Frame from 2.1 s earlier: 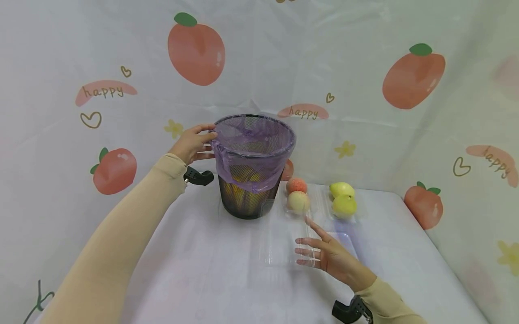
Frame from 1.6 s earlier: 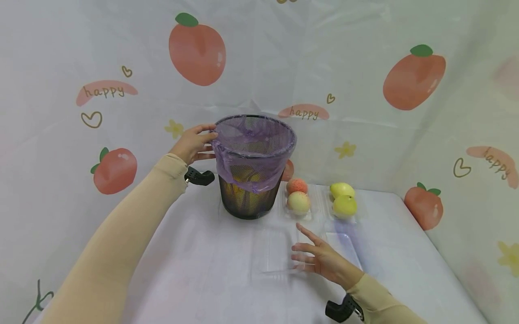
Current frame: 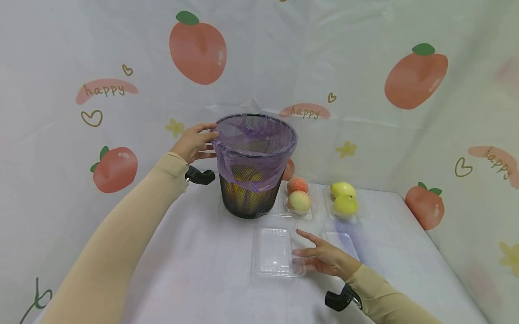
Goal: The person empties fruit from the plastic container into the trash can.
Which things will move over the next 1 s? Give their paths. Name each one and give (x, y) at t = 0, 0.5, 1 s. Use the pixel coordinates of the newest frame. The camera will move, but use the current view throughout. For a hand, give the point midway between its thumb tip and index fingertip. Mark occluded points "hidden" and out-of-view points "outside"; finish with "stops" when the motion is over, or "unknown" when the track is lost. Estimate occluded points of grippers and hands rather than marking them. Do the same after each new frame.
right hand: (296, 243) (297, 243) (307, 235)

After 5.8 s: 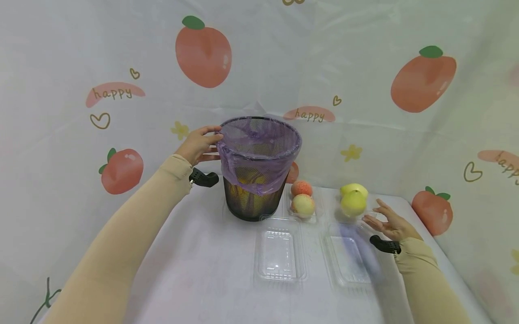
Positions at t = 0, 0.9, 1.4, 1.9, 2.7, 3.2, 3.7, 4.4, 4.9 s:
clear plastic container: hidden hidden (354, 172) (350, 155) (332, 133) (324, 125) (319, 120) (312, 118) (310, 116)
yellow-green pear: hidden hidden (354, 174) (349, 156) (330, 135) (320, 127) (315, 123) (309, 123) (307, 122)
yellow-green pear: hidden hidden (351, 157) (347, 137) (331, 113) (323, 106) (317, 101) (306, 101) (305, 100)

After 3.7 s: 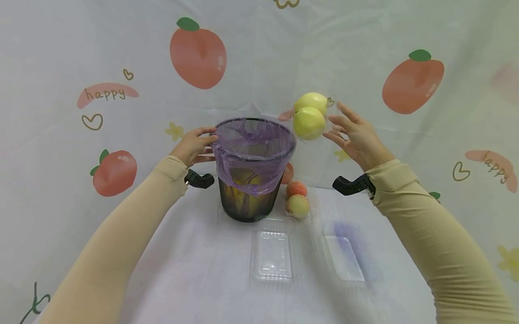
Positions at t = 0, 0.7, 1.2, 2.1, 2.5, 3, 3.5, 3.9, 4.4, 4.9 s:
clear plastic container: (313, 121) (307, 119) (305, 117) (302, 112) (301, 109) (300, 108) (300, 108) (298, 106) (297, 105) (305, 102)
yellow-green pear: (309, 123) (303, 123) (301, 123) (299, 122) (298, 120) (297, 120) (296, 120) (295, 119) (287, 124) hidden
yellow-green pear: (311, 103) (301, 103) (300, 102) (297, 99) (295, 98) (295, 98) (293, 97) (291, 96) (287, 99) hidden
right hand: (333, 108) (325, 104) (320, 103) (313, 102) (311, 101) (310, 102) (309, 102) (308, 101) (306, 100) (315, 93)

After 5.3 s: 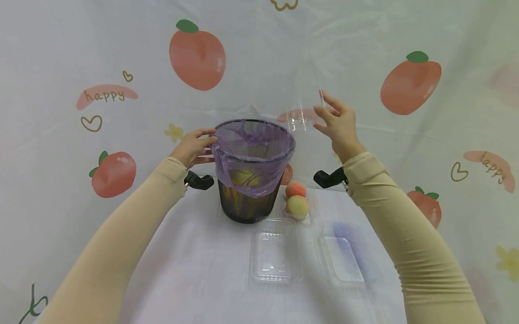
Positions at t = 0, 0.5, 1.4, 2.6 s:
clear plastic container: (303, 103) (309, 106) (327, 125) (344, 176)
right hand: (316, 97) (325, 100) (350, 119) (368, 174)

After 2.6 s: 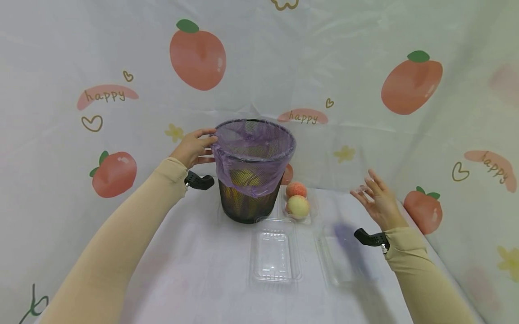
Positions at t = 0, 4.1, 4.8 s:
clear plastic container: (345, 176) (341, 209) (341, 209)

